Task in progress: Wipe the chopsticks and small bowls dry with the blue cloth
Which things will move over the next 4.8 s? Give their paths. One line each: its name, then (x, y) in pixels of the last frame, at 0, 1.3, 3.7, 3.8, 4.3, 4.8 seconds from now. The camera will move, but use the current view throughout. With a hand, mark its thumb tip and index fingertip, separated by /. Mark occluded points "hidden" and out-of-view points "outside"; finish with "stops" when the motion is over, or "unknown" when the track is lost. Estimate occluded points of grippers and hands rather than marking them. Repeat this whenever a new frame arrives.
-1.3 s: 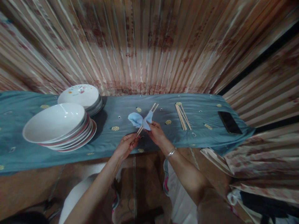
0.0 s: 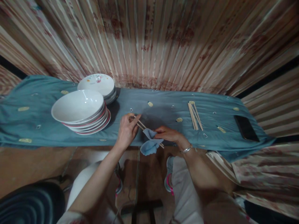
light blue cloth: (150, 144) (159, 114) (175, 112) (171, 116) (168, 135) (172, 141)
pair of wooden chopsticks: (148, 131) (146, 112) (149, 117) (148, 117) (151, 124) (154, 129)
left hand: (137, 125)/(140, 116) (143, 128)/(142, 129) (141, 130)/(139, 129) (140, 129)/(139, 128) (139, 128)/(141, 129) (143, 130)/(143, 130)
right hand: (153, 138)/(155, 140) (161, 115)/(159, 118) (175, 110)/(172, 112) (173, 113)/(171, 117) (166, 122)/(162, 118) (166, 130)/(166, 132)

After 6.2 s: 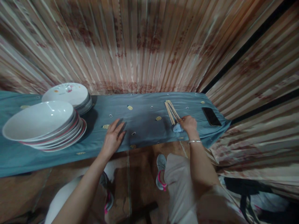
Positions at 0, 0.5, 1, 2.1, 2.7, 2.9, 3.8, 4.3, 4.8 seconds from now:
light blue cloth: (178, 128) (177, 128) (175, 130) (98, 137) (81, 133) (78, 133) (127, 145) (143, 121) (130, 124)
plain white bowl: (38, 121) (38, 121) (38, 121) (38, 121) (43, 122) (40, 121) (107, 122) (120, 126) (124, 125)
left hand: (124, 131)/(125, 124) (125, 132)/(126, 126) (125, 133)/(127, 127) (70, 140)/(7, 128) (58, 137)/(13, 135) (55, 137)/(8, 135) (98, 137)/(98, 120) (117, 134)/(115, 127) (121, 133)/(120, 127)
right hand: (179, 120)/(181, 121) (179, 119)/(182, 120) (175, 118)/(176, 119) (88, 122)/(89, 118) (70, 119)/(69, 115) (69, 118)/(67, 112) (126, 126)/(126, 117) (147, 118)/(145, 116) (135, 124)/(132, 117)

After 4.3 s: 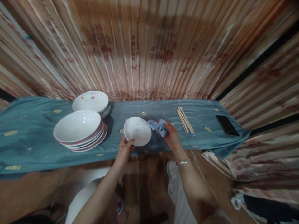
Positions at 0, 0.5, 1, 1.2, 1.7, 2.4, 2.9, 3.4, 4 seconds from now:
light blue cloth: (158, 127) (146, 129) (145, 131) (145, 132) (145, 129) (144, 134) (138, 137) (137, 129) (145, 122)
plain white bowl: (137, 131) (141, 130) (142, 130) (142, 131) (141, 131) (144, 132) stops
left hand: (135, 139)/(132, 131) (139, 137)/(136, 131) (139, 138)/(137, 130) (140, 138)/(137, 131) (138, 137)/(135, 130) (136, 132)/(134, 126) (133, 131)/(135, 125) (134, 130)/(136, 126) (136, 131)/(136, 126)
right hand: (163, 124)/(160, 122) (151, 129)/(148, 122) (154, 130)/(151, 126) (153, 130)/(150, 129) (147, 130)/(144, 131) (147, 139)/(143, 138) (141, 141)/(136, 137) (138, 136)/(131, 130) (144, 134)/(139, 127)

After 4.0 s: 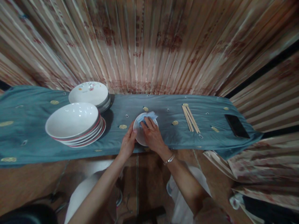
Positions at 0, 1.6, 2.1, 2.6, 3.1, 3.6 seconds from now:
light blue cloth: (146, 118) (147, 135) (146, 140) (145, 142) (143, 142) (142, 139)
right hand: (145, 131)/(140, 123) (149, 134)/(148, 138) (148, 136)/(144, 141) (145, 138)/(140, 142) (145, 137)/(139, 141) (144, 136)/(136, 137)

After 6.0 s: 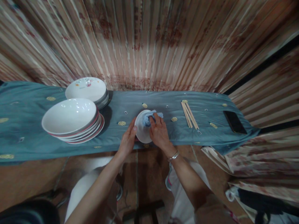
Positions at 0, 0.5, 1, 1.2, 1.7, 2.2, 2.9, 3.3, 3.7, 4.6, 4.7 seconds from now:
light blue cloth: (150, 118) (152, 120) (151, 126) (150, 128) (146, 137) (142, 138) (140, 131) (140, 125) (143, 119) stops
right hand: (152, 127)/(150, 117) (154, 127)/(151, 125) (152, 129)/(150, 130) (151, 130)/(150, 132) (149, 134)/(146, 137) (145, 137)/(139, 138) (141, 132)/(135, 128) (142, 130)/(138, 119) (142, 126)/(142, 113) (146, 124)/(147, 114) (145, 124)/(145, 116)

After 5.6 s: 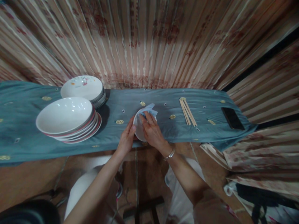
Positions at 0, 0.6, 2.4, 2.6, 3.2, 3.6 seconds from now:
light blue cloth: (147, 112) (152, 117) (140, 129) (139, 126) (143, 120) (143, 125)
right hand: (145, 126)/(138, 115) (148, 127)/(144, 121) (140, 131)/(134, 124) (140, 132)/(134, 123) (140, 133)/(136, 121) (143, 134)/(137, 126)

